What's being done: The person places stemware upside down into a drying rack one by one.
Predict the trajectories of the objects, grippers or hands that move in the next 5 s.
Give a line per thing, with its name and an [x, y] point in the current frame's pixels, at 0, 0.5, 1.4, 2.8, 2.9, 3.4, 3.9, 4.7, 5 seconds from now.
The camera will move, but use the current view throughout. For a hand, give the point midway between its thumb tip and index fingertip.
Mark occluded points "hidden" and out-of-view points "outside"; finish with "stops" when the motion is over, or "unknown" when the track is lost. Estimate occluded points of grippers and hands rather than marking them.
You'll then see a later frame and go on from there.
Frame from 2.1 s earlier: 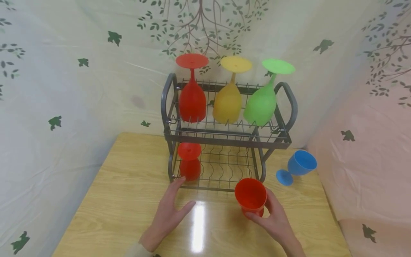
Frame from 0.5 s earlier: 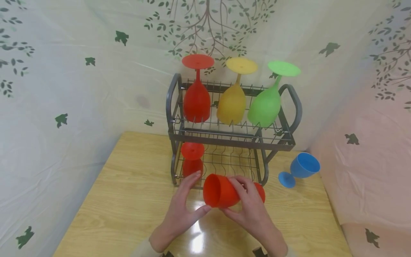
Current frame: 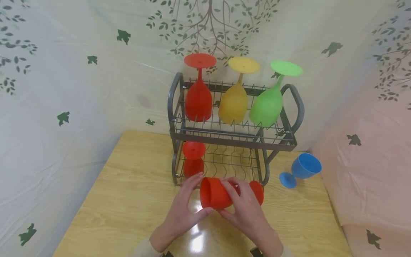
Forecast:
red plastic wine glass: [223, 193] [222, 195] [223, 192] [220, 186] [220, 186] [224, 185] [227, 186] stops
left hand: [210, 190] [210, 191] [206, 192] [200, 185] [200, 185] [203, 184] stops
right hand: [220, 195] [218, 195] [230, 199] [254, 191] [252, 192] [243, 194] [235, 192] [233, 184] [234, 183]

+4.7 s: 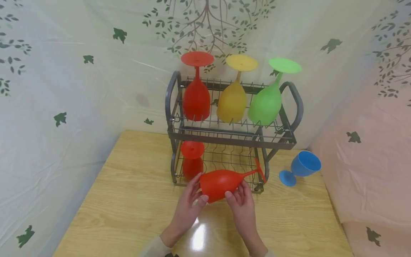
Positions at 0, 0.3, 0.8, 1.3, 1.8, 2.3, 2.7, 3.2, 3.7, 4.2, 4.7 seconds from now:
red plastic wine glass: [226, 183] [227, 182] [230, 175] [228, 168] [222, 163] [219, 163] stops
left hand: [206, 184] [204, 185] [200, 194] [194, 196] [192, 196] stops
right hand: [232, 183] [233, 182] [233, 177] [229, 168] [221, 166] [219, 165] [219, 165] [226, 167] [244, 174] [277, 176] [304, 172]

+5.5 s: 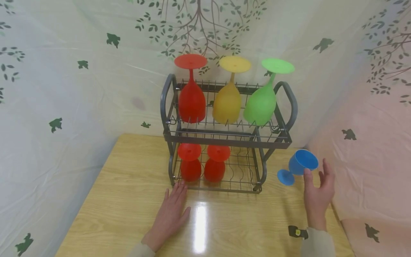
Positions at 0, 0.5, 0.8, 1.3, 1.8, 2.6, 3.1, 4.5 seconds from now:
blue plastic wine glass: [299, 165] [299, 165] [299, 165] [299, 165] [299, 165] [301, 168] [301, 172] [296, 186]
right hand: [316, 165] [317, 165] [314, 165] [308, 167] [303, 165] [305, 169] [304, 173] [300, 189]

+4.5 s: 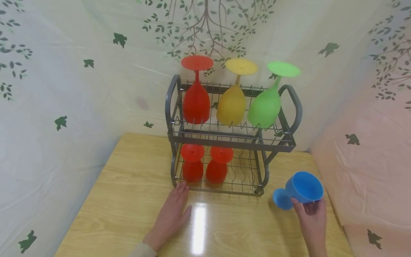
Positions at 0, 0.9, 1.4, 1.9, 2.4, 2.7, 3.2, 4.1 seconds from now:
blue plastic wine glass: [299, 190] [280, 192] [266, 194] [248, 196] [233, 194] [226, 194] [221, 194] [221, 196]
left hand: [190, 196] [195, 192] [200, 190] [201, 188] [199, 189] [199, 188] [199, 189] [208, 192]
right hand: [303, 193] [283, 195] [270, 196] [251, 197] [236, 194] [229, 195] [224, 197] [217, 200]

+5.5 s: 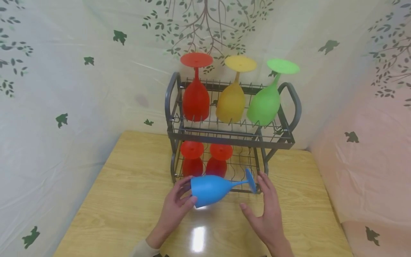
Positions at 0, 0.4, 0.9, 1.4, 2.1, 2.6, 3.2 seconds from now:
blue plastic wine glass: [217, 188] [212, 185] [217, 185] [222, 185] [232, 183] [244, 178] [251, 171]
left hand: [196, 186] [190, 184] [194, 182] [199, 182] [201, 188] [200, 195] [194, 196]
right hand: [249, 190] [250, 187] [236, 187] [229, 187] [237, 185] [249, 180] [253, 172]

